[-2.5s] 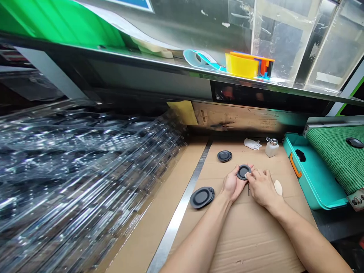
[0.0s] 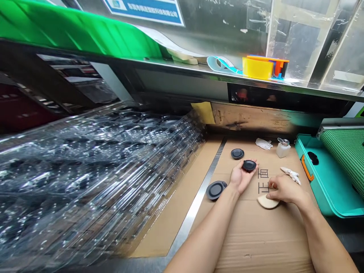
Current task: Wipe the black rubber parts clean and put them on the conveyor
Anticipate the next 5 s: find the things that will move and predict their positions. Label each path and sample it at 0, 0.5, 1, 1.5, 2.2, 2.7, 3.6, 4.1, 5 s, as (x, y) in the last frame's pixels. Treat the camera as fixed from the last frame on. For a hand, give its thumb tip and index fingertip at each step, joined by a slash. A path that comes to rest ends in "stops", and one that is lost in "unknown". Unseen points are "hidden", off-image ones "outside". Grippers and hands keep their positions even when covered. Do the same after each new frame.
black round rubber cap: (249, 165) (254, 168) (255, 168) (255, 170) (251, 168) (257, 177) (261, 182) (262, 182) (250, 173)
beige half-round sponge: (267, 201) (262, 167) (258, 168) (270, 163) (269, 185) stops
small white wiping cloth: (291, 174) (291, 174) (291, 174) (291, 174) (289, 165) (263, 171) (262, 171) (263, 170) (276, 172)
left hand: (243, 160)/(249, 158) (251, 162)/(256, 158) (253, 164)/(259, 161) (252, 163)/(258, 162) (248, 160)/(257, 163) (255, 162)/(265, 176) (261, 165)/(266, 183) (263, 166)/(267, 184) (247, 165)/(259, 167)
right hand: (271, 197)/(270, 190) (260, 174)/(262, 164) (257, 174)/(257, 166) (267, 169)/(268, 164) (285, 169)/(285, 165) (265, 173)/(263, 175) (265, 175)/(265, 178) (266, 175)/(266, 179) (278, 172)/(277, 173)

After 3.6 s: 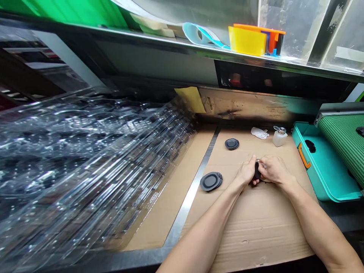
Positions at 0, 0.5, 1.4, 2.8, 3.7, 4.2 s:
black round rubber cap: (257, 171) (258, 170) (246, 162) (252, 162) (252, 160) (249, 168)
beige half-round sponge: (265, 174) (265, 174) (265, 174) (268, 154) (261, 157) (260, 162)
small white wiping cloth: (258, 160) (259, 159) (273, 161) (289, 164) stops
left hand: (257, 153)/(262, 171) (259, 155)/(264, 173) (243, 154)/(255, 156) (248, 155)/(256, 155) (263, 166)/(249, 147) (251, 160)/(248, 156)
right hand: (262, 164)/(262, 167) (262, 163)/(262, 168) (275, 161)/(274, 161) (264, 159)/(264, 156) (261, 167)/(259, 162) (258, 166)/(259, 162)

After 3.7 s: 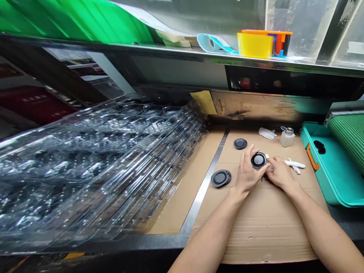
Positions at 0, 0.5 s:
black round rubber cap: (259, 160) (256, 168)
left hand: (269, 167)/(255, 147) (258, 160)/(255, 157)

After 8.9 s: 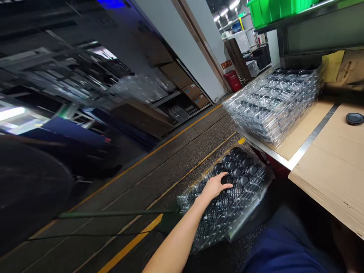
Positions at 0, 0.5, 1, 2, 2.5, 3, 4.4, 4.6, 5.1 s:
stacked black rubber caps: (226, 180) (233, 188) hidden hidden hidden hidden hidden hidden hidden
left hand: (232, 185)/(228, 173) (241, 191)/(236, 182) (245, 188)/(244, 183) unknown

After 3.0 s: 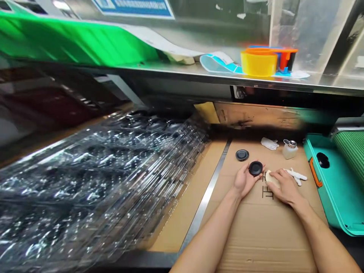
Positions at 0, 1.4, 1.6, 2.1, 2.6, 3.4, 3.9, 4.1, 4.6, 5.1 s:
black round rubber cap: (256, 168) (266, 173) (262, 170) (257, 169) (257, 171) (258, 170) (258, 172) (258, 174) (262, 175) (263, 171)
beige half-round sponge: (269, 177) (290, 193) stops
small white wiping cloth: (296, 176) (293, 142) (293, 142) (257, 170) (257, 178) (251, 175) (254, 175) (258, 170) (263, 171) (251, 184)
left hand: (251, 161)/(258, 160) (261, 164)/(271, 166) (256, 161)/(266, 161) (250, 158)/(261, 160) (253, 161)/(262, 163) (254, 163)/(263, 165) (254, 164)/(261, 166) (258, 165)/(264, 166) (260, 165)/(267, 166) (256, 163)/(265, 164)
right hand: (270, 181)/(269, 175) (297, 141)/(295, 143) (298, 141)/(296, 142) (262, 173)/(259, 170) (262, 178)/(258, 175) (255, 177)/(251, 175) (258, 180)/(253, 176) (262, 174)/(257, 171) (265, 172)/(263, 170) (258, 181)/(256, 179)

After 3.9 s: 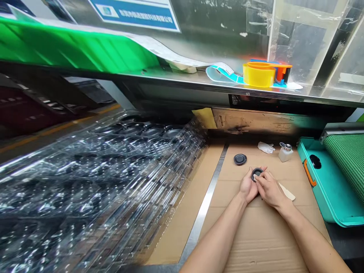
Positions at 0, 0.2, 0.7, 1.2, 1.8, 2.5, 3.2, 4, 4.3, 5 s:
beige half-round sponge: (288, 193) (288, 193) (288, 193) (288, 193) (288, 193) (288, 193) (281, 191) (264, 169) (262, 171) (267, 180)
small white wiping cloth: (255, 177) (259, 171) (264, 172) (254, 184) (259, 175) (264, 170) (297, 178) stops
left hand: (253, 167)/(260, 168) (256, 168)/(262, 169) (259, 168)/(265, 169) (255, 166)/(263, 166) (256, 167)/(264, 167) (257, 169)/(263, 169) (245, 166)/(254, 163) (254, 168)/(261, 166) (255, 168)/(263, 167) (252, 168)/(259, 166)
right hand: (257, 182)/(252, 179) (260, 176)/(256, 174) (264, 174)/(262, 172) (257, 183)/(255, 182) (261, 176)/(259, 174) (265, 173)/(263, 173) (284, 194)/(285, 186) (260, 180)/(262, 167) (260, 181)/(261, 169) (266, 180)/(265, 173)

